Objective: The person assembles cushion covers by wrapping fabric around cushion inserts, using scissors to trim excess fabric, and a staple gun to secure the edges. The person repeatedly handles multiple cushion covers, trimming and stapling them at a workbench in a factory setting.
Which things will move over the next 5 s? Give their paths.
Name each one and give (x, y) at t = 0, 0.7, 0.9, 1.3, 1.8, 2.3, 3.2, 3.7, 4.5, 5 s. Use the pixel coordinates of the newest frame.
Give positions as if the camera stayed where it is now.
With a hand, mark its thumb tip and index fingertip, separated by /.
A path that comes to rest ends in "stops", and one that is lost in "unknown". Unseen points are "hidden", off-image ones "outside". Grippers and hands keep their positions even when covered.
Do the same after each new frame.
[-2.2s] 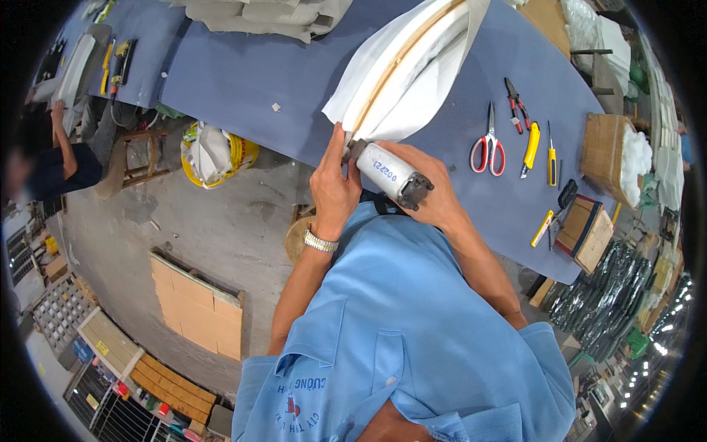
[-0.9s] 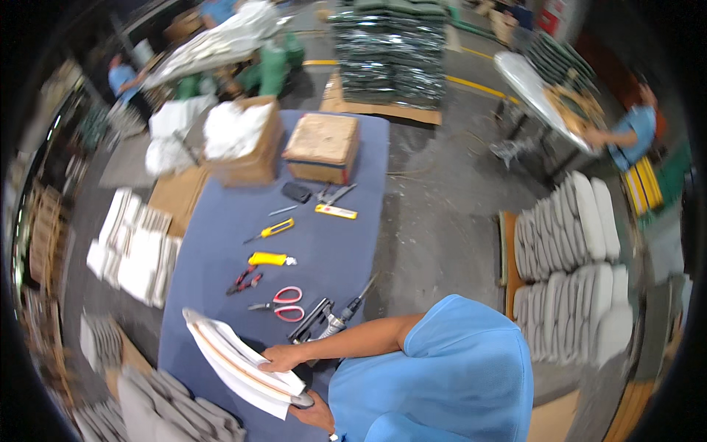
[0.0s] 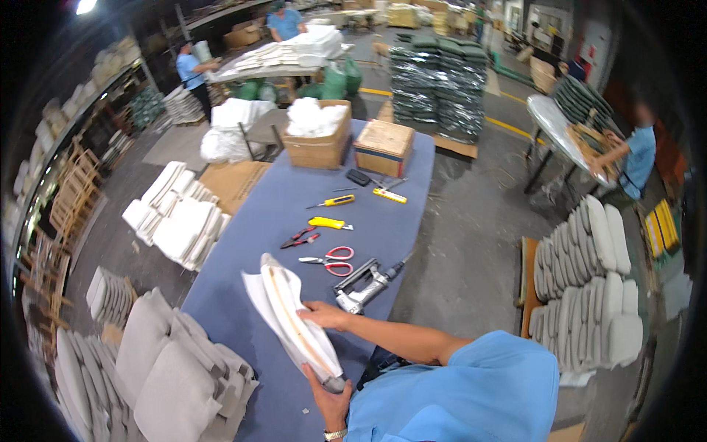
grey fabric-covered cushion with white lining: (294, 323) (279, 335) (270, 345) (283, 362) (258, 354) (252, 363) (249, 382) (255, 381) (266, 394) (273, 401)
left hand: (349, 384)/(306, 367) (269, 376)/(253, 370) (214, 368)/(198, 353) (264, 350)/(243, 327) (241, 302)/(224, 301) (215, 309)/(216, 318) (202, 335)/(209, 329) (249, 367)/(208, 337) (260, 431)/(234, 393) (258, 430)/(239, 398)
right hand: (295, 313)/(297, 308) (295, 335)/(285, 309) (309, 350)/(289, 320) (299, 357)/(280, 324) (279, 365)/(255, 314) (284, 333)/(262, 308) (232, 343)/(228, 338) (232, 342)/(232, 338) (264, 417)/(259, 410) (280, 433)/(271, 426)

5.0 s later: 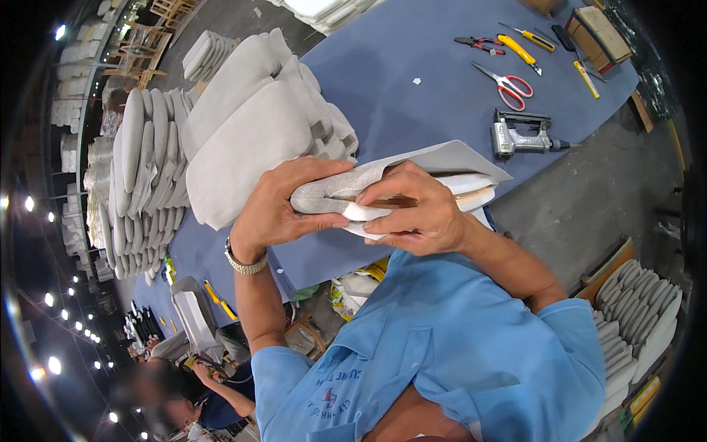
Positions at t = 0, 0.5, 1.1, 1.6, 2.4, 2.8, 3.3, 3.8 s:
grey fabric-covered cushion with white lining: (392, 193) (404, 196) (426, 177) (451, 162) (400, 159) (432, 179) (434, 176) (440, 184)
left hand: (343, 223)/(347, 169) (351, 230)/(343, 191) (358, 186)/(344, 147) (377, 24)/(407, 38) (374, 148)/(385, 166) (431, 166)/(421, 132) (464, 123)/(461, 107) (444, 110)/(446, 100)
right hand: (371, 242)/(371, 229) (366, 249)/(375, 238) (372, 213)/(383, 200) (439, 139)/(447, 112) (420, 150)/(422, 182) (462, 141)/(468, 144) (483, 124)/(471, 137) (484, 131)/(476, 134)

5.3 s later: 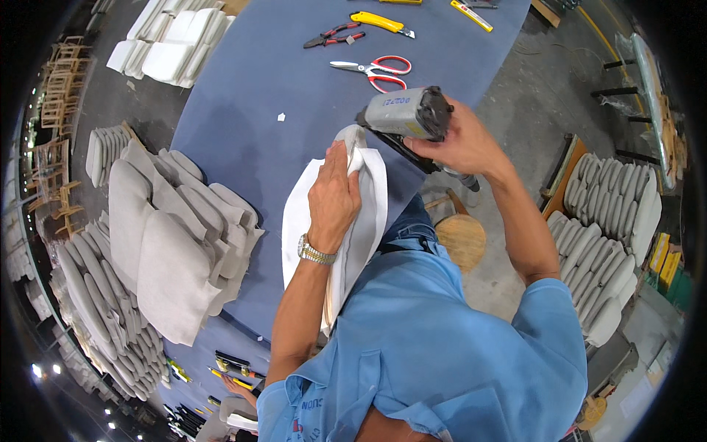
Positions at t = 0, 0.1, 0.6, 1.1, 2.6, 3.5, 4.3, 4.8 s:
grey fabric-covered cushion with white lining: (337, 221) (337, 222) (335, 218) (333, 215) (330, 201) (327, 211) (337, 204) (314, 190)
silver pneumatic staple gun: (409, 124) (403, 127) (393, 167) (386, 171) (375, 172) (393, 124) (387, 166) (387, 166)
left hand: (351, 173)/(339, 141) (352, 173)/(340, 143) (351, 173)/(340, 145) (343, 179)/(333, 150) (339, 182)/(323, 135) (351, 182)/(326, 146) (302, 279)/(301, 265) (287, 239)/(289, 230)
right hand: (410, 144)/(402, 104) (401, 154)/(391, 107) (394, 185)/(387, 146) (386, 193)/(376, 150) (370, 179)/(361, 145) (383, 141)/(376, 109) (358, 81)/(340, 91) (361, 162)/(361, 152)

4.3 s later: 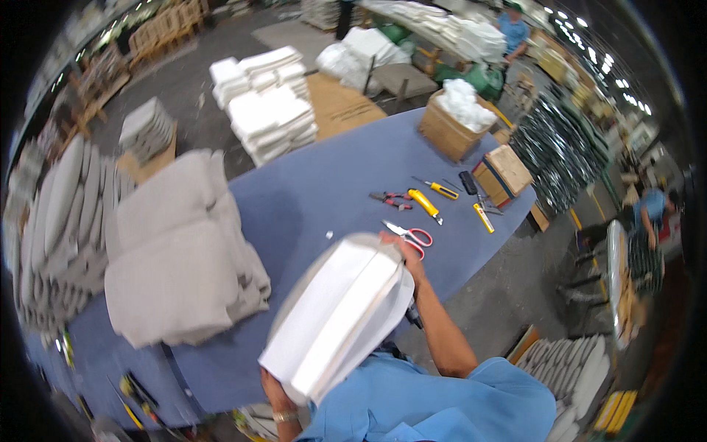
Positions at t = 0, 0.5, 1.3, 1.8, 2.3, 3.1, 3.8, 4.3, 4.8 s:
grey fabric-covered cushion with white lining: (340, 318) (332, 299) (330, 299) (340, 292) (331, 297) (322, 296) (310, 285) (306, 285) (321, 289)
left hand: (270, 365)/(273, 354) (291, 324)/(288, 320) (294, 320)/(286, 317) (298, 326)/(308, 322) (327, 353)/(300, 332) (320, 346)/(304, 327) (302, 339)/(285, 320) (302, 333)/(273, 312) (336, 337)/(317, 312)
right hand: (400, 239)/(382, 240) (378, 293)/(378, 288) (355, 326)/(357, 324) (327, 333)/(347, 344) (313, 330)/(339, 340) (315, 326)/(335, 333) (298, 320)/(315, 327) (310, 324)/(312, 325) (335, 328)/(338, 330)

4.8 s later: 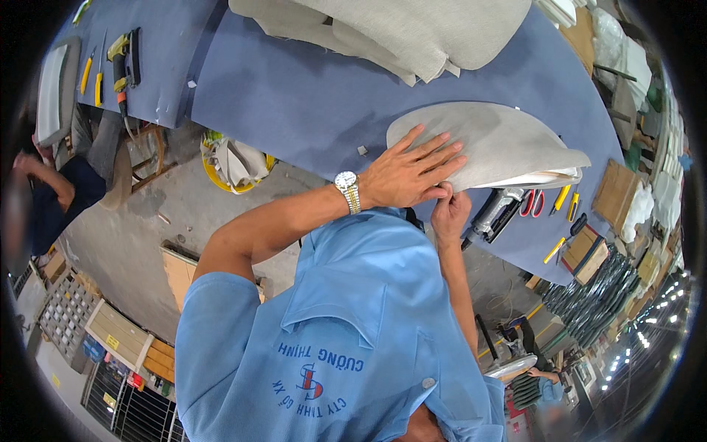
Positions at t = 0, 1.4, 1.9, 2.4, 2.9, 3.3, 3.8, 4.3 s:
grey fabric-covered cushion with white lining: (484, 147) (499, 147) (504, 142) (498, 152) (494, 152) (496, 150) (502, 147) (507, 131)
silver pneumatic staple gun: (496, 213) (496, 213) (496, 201) (470, 225) (449, 212) (444, 210) (437, 192) (473, 211)
left hand: (444, 198)/(461, 160) (422, 150)/(425, 107) (427, 143)/(428, 102) (431, 163)/(431, 117) (418, 166)/(433, 119) (408, 172)/(440, 125) (404, 158)/(437, 113) (424, 145)/(429, 102)
right hand: (441, 182)/(436, 182) (476, 195)/(478, 187) (485, 205)/(507, 198) (445, 230)/(459, 218) (431, 220)/(447, 201) (428, 219)/(440, 196) (418, 211)/(437, 182) (458, 214)/(470, 191)

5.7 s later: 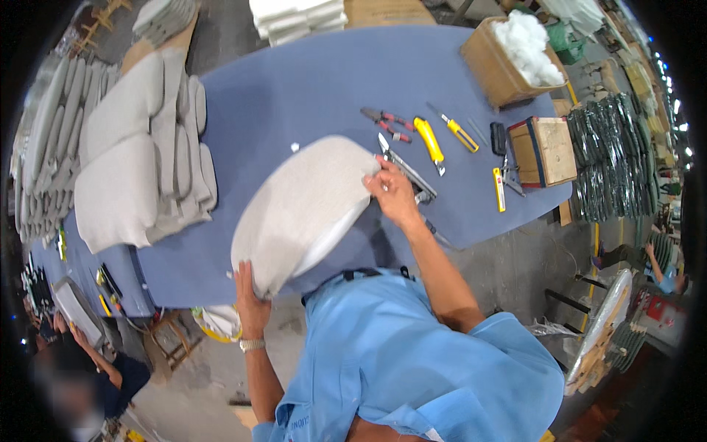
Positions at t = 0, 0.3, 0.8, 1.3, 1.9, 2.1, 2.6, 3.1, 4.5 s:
grey fabric-covered cushion with white lining: (304, 212) (315, 269) (316, 264) (323, 261) (329, 250) (332, 247) (333, 238) (335, 240) (340, 243)
silver pneumatic staple gun: (407, 186) (407, 186) (407, 186) (407, 186) (407, 186) (407, 186) (407, 186) (407, 186) (421, 183)
left hand: (264, 298)/(248, 262) (307, 336)/(282, 305) (323, 272)/(305, 233) (338, 260)/(319, 210) (340, 255)/(332, 202) (342, 260)/(338, 206) (338, 264)/(354, 217) (337, 254)/(338, 206) (361, 218)/(342, 187)
right hand: (364, 182)/(371, 189) (342, 211)/(349, 212) (335, 219)/(330, 207) (358, 225)/(368, 225) (341, 222)/(358, 226) (353, 224)/(365, 234) (358, 227)/(362, 234) (353, 222)/(359, 238) (413, 203)/(421, 179)

